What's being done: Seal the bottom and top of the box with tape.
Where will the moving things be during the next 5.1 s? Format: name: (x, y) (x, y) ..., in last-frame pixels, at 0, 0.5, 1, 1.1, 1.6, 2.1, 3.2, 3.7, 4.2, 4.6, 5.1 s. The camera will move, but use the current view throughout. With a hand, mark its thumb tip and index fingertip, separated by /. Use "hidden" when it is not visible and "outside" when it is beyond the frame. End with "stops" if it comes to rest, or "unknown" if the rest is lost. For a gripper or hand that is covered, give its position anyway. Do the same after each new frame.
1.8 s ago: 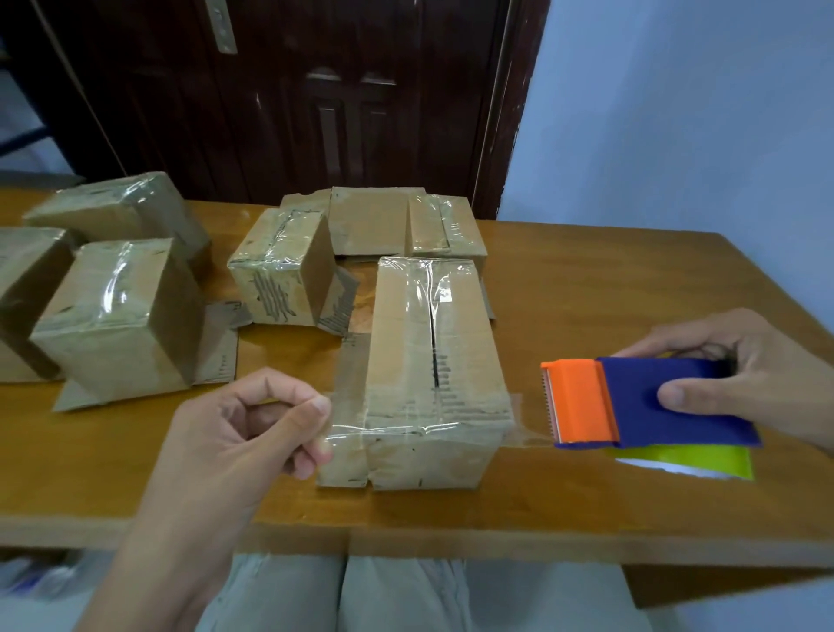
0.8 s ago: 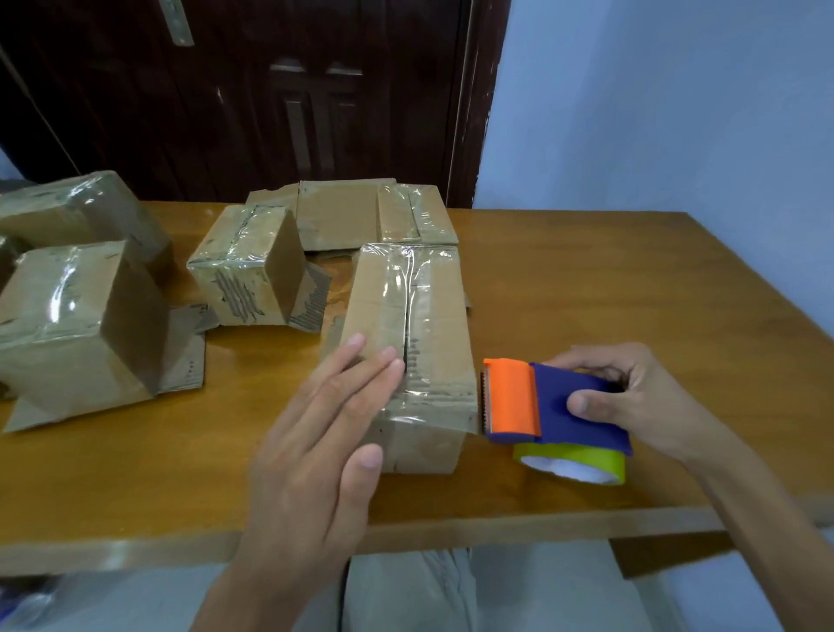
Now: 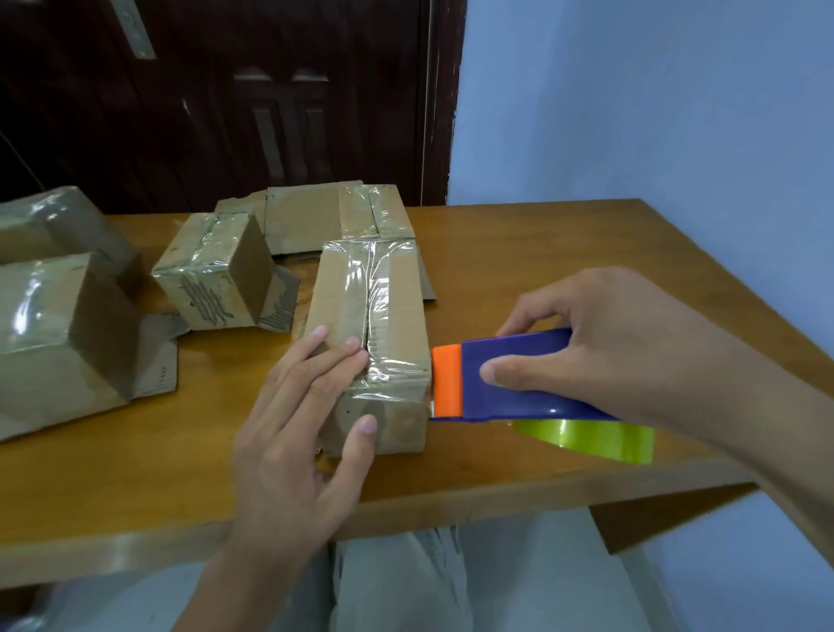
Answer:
orange and blue tape dispenser: (534, 388) (513, 355) (516, 339) (516, 337) (544, 358) stops
long taped cardboard box: (374, 341) (375, 326) (372, 346) (369, 345) (366, 338) (365, 339) (365, 334) (353, 346) (341, 360) (332, 370) (258, 376)
left hand: (364, 405)/(358, 355) (378, 373)/(367, 329) (334, 350)/(361, 329) (328, 329)/(357, 318) (314, 346)/(340, 324) (323, 385)/(343, 333) (333, 359)/(347, 339) unknown
right hand: (480, 362)/(499, 354) (456, 327)/(500, 300) (497, 353)/(527, 326) (503, 348)/(533, 329) (430, 337)/(399, 296) (421, 353)/(398, 312) (416, 340)/(398, 319) unknown

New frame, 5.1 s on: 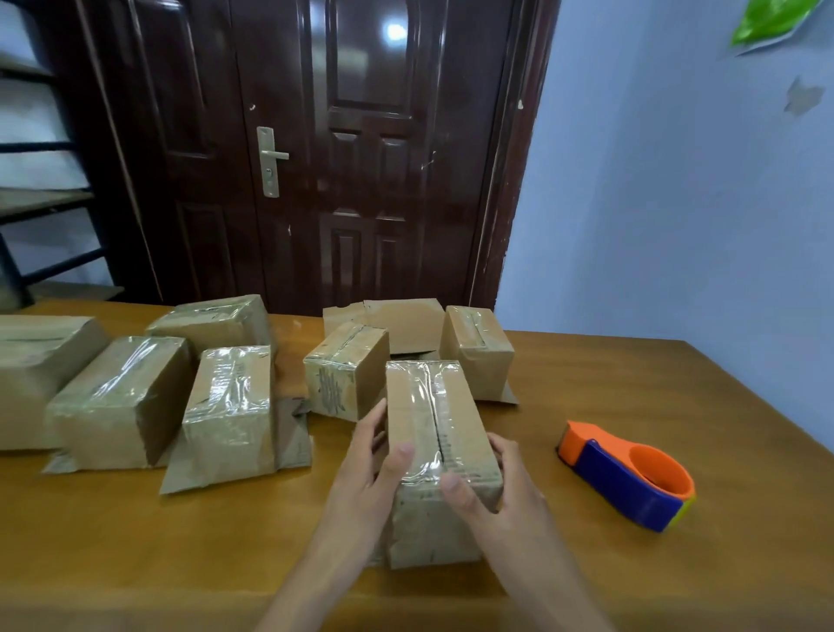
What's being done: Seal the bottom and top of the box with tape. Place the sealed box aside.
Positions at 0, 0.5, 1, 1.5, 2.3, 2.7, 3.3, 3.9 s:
long taped cardboard box: (438, 459) (435, 336) (338, 316) (437, 381) (426, 435) stops
large taped cardboard box: (39, 378) (39, 378) (39, 378) (39, 378) (39, 378) (39, 378) outside outside
medium taped cardboard box: (123, 401) (123, 401) (123, 401) (123, 401) (123, 401) (123, 401) (137, 411) (131, 299)
left hand: (416, 437)/(393, 389) (354, 304)/(377, 267) (254, 313)/(282, 295) (182, 288)/(218, 286) (2, 364)/(32, 342) outside outside outside
right hand: (444, 467)/(475, 424) (548, 309)/(523, 295) (363, 292)/(408, 240) (486, 400)/(537, 348) (285, 380)/(336, 311) (28, 370)/(77, 314) (68, 431)/(120, 358) (92, 306)/(127, 226)

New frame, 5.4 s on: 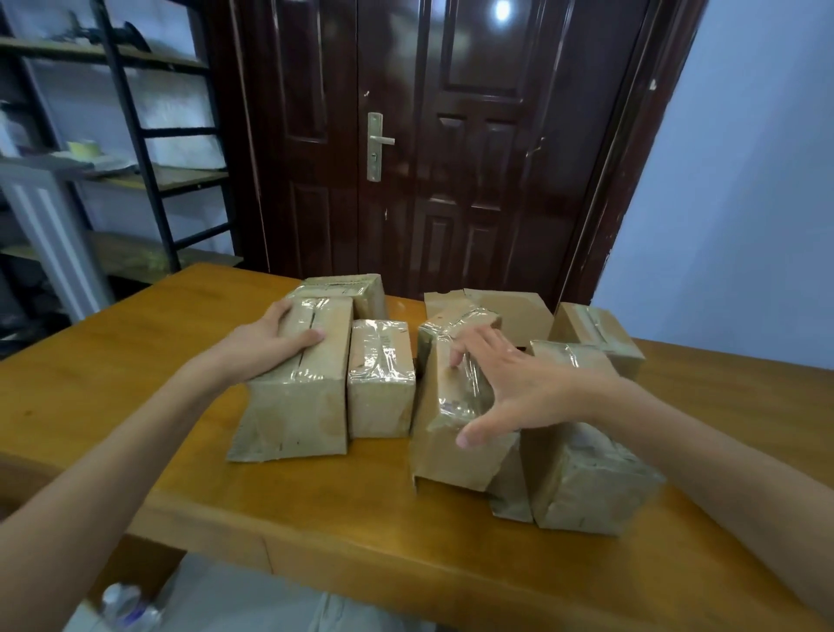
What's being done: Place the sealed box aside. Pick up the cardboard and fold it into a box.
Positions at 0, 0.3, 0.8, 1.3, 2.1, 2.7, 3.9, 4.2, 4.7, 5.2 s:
long taped cardboard box: (589, 450) (589, 450) (589, 450) (589, 450) (589, 450) (589, 450) (589, 450) (589, 450) (589, 450) (649, 448)
large taped cardboard box: (300, 381) (306, 381) (312, 387) (324, 366) stops
medium taped cardboard box: (461, 414) (473, 428) (478, 418) (478, 429) (479, 427) (477, 420) stops
cardboard box with notched flaps: (502, 315) (502, 315) (502, 315) (489, 309) (496, 282) (616, 213) outside outside outside outside
left hand: (325, 327)/(289, 300) (336, 328)/(301, 299) (408, 313)/(391, 273) (515, 375)/(497, 333) (519, 379)/(500, 341) (503, 320)/(490, 309) outside outside outside/(830, 425) (665, 553)/(705, 429)
right hand: (461, 443)/(453, 366) (486, 464)/(462, 371) (531, 317)/(523, 287) (520, 353)/(510, 313) (518, 248)/(512, 252) (674, 118)/(666, 146) outside outside outside outside

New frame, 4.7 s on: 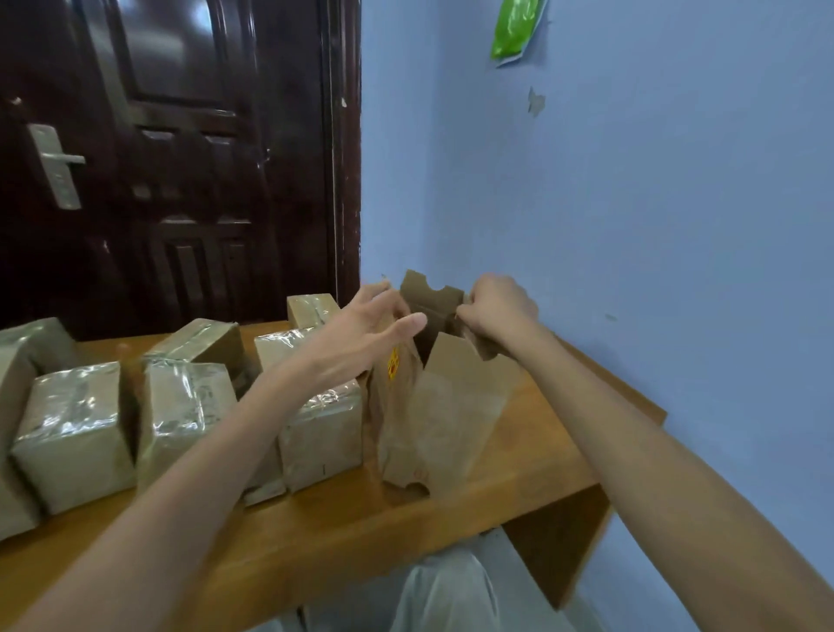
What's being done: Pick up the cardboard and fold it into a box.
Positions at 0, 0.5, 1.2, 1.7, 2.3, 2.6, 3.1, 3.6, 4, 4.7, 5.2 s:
long taped cardboard box: (313, 414) (317, 394) (290, 365) (284, 344) stops
medium taped cardboard box: (186, 420) (186, 420) (179, 383) (206, 346) stops
cardboard box with notched flaps: (440, 388) (442, 379) (410, 368) (428, 382) (414, 381) (418, 382) (407, 376) (414, 374) (418, 374) (410, 367) (339, 364)
left hand: (424, 311)/(406, 331) (351, 461)/(360, 361) (285, 400)/(323, 329) (421, 355)/(415, 294) (418, 335)/(394, 289) (419, 340)/(355, 276) (389, 341)/(343, 266) (383, 332)/(376, 295) (392, 351)/(403, 306) (446, 386)/(394, 350) (402, 349)/(406, 304)
right hand: (471, 310)/(477, 313) (464, 307)/(474, 314) (414, 287)/(426, 302) (413, 295)/(418, 303) (425, 301)/(408, 306) (425, 305)/(409, 315) (424, 311)/(413, 319) (435, 277)/(434, 256) (406, 304)/(414, 318) (406, 307)/(409, 299) (424, 356)/(423, 382)

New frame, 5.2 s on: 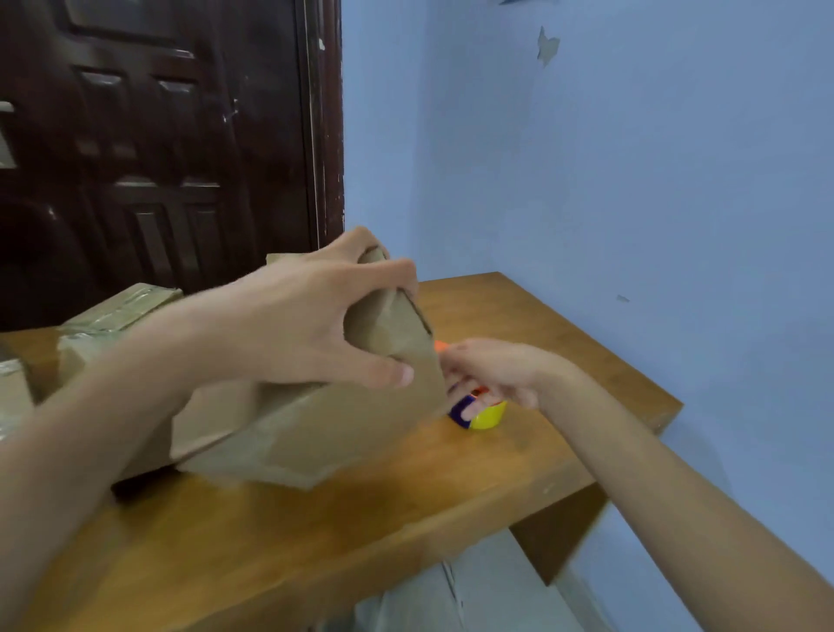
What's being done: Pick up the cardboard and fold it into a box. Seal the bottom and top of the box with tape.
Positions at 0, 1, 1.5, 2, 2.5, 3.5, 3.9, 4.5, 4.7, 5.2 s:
orange and blue tape dispenser: (474, 399) (470, 368) (456, 385) (455, 385) (464, 371) (451, 374) (451, 372) (464, 358) (464, 352) (462, 360)
cardboard box with notched flaps: (326, 391) (335, 423) (343, 413) (340, 407) (355, 395) (344, 390) (340, 390) (330, 396) stops
left hand: (412, 371)/(413, 304) (415, 421)/(441, 384) (423, 412)/(416, 329) (398, 428)/(405, 371) (406, 409)/(410, 350) (428, 321)/(431, 354) (427, 328)/(420, 325) (447, 354)/(435, 350) (465, 355)/(440, 326) (476, 362)/(436, 337)
right hand: (427, 355)/(426, 383) (491, 360)/(454, 343) (468, 351)/(457, 373) (469, 353)/(450, 371) (509, 365)/(454, 355) (468, 345)/(445, 361) (468, 342)/(446, 362) (489, 333)/(442, 343) (484, 332)/(445, 331) (477, 333)/(449, 343)

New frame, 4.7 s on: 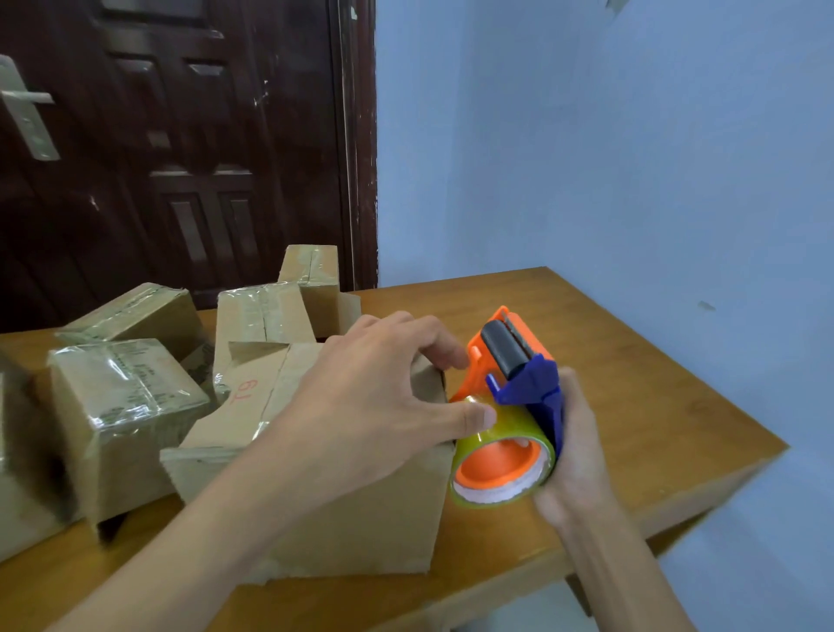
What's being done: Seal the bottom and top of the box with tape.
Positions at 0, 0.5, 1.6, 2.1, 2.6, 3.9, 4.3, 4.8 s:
orange and blue tape dispenser: (508, 408) (505, 410) (504, 407) (503, 403) (488, 389) (487, 326) (488, 364) (490, 383)
cardboard box with notched flaps: (326, 463) (321, 468) (318, 471) (318, 465) (320, 456) (330, 447) stops
left hand: (509, 413)/(474, 364) (526, 425)/(469, 380) (440, 376)/(431, 422) (455, 356)/(436, 399) (430, 356)/(410, 394) (433, 333)/(429, 351) (431, 343)/(423, 392) (423, 373)/(404, 417)
right hand: (539, 384)/(482, 367) (527, 372)/(487, 380) (535, 370)/(498, 382) (537, 366)/(499, 384) (505, 346)/(479, 368) (493, 269)/(480, 300) (499, 323)/(480, 350) (508, 333)/(487, 360)

